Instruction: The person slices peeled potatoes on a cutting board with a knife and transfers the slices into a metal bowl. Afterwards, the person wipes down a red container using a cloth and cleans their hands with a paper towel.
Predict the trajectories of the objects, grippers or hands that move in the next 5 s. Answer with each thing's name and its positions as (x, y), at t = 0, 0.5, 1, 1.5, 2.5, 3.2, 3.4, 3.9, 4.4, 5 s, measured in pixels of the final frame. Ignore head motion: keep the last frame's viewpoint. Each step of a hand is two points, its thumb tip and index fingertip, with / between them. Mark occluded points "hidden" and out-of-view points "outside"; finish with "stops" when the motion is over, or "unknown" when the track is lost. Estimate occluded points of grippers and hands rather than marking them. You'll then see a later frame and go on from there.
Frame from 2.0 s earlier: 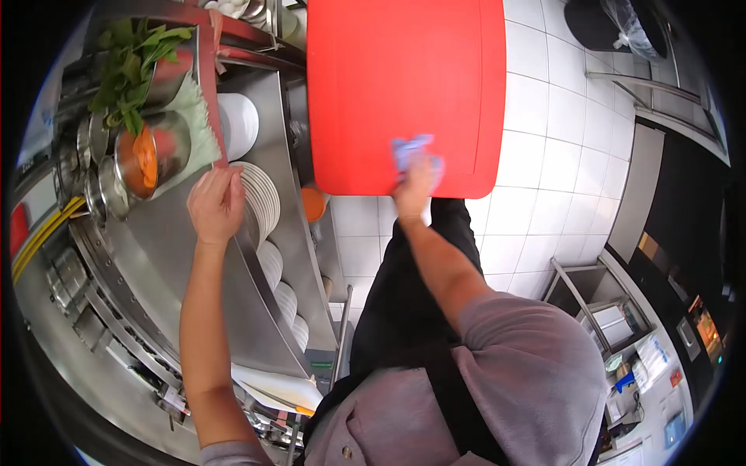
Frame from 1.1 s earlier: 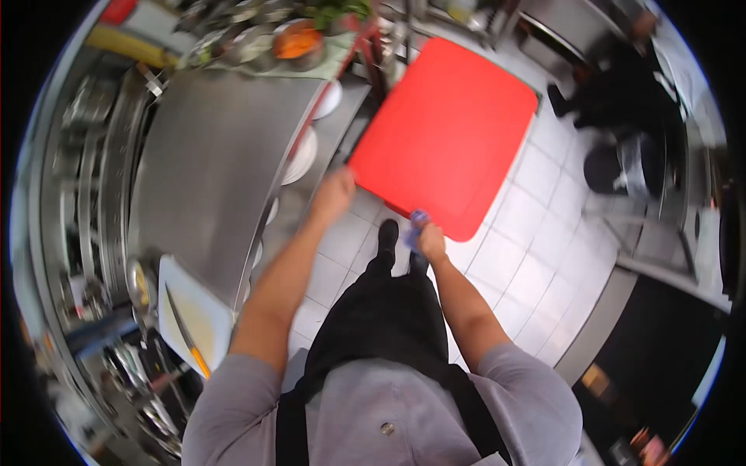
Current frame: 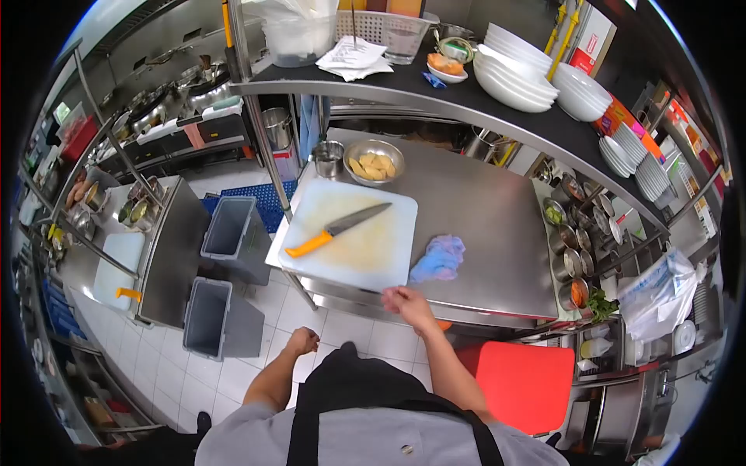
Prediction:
white paper towel: hidden hidden outside (293, 293) (232, 335) (231, 375) (227, 380) (235, 387) (246, 388) (240, 421)
left hand: (319, 339)/(318, 342) (317, 326)/(321, 325) (191, 207)/(203, 199) (307, 290)/(310, 274) (228, 353)/(221, 333) (247, 372)/(238, 359) (253, 379)/(244, 370) (253, 384)/(249, 375) (255, 375)/(256, 367) (251, 393)/(261, 384)
right hand: (388, 291)/(384, 294) outside (325, 12)/(318, 4) (278, 312)/(269, 288) (255, 378)/(218, 349) (281, 412)/(251, 403) (272, 412)/(248, 402) (258, 412)/(248, 407) (246, 392)/(245, 388) (242, 403)/(254, 390)

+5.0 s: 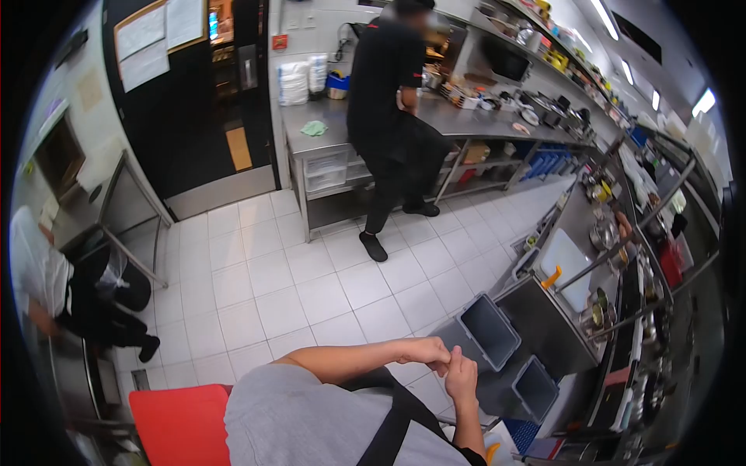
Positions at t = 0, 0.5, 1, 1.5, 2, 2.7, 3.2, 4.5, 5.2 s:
white paper towel: (460, 354) (460, 343) (417, 362) (437, 359) hidden hidden hidden hidden hidden
left hand: (452, 361)/(448, 371) (424, 354)/(433, 359) (409, 364)/(423, 366) (435, 359)/(444, 362) (466, 370)/(473, 391) (458, 361)/(455, 376) (462, 345)/(456, 355) (511, 455)/(508, 447) (506, 458)/(496, 460)
right hand: (454, 349)/(450, 363) (456, 355)/(461, 333) (380, 383)/(391, 363) (438, 370)/(440, 360) (460, 376)/(464, 365) (443, 377)/(459, 364) (444, 424)/(451, 426) (428, 465)/outside outside

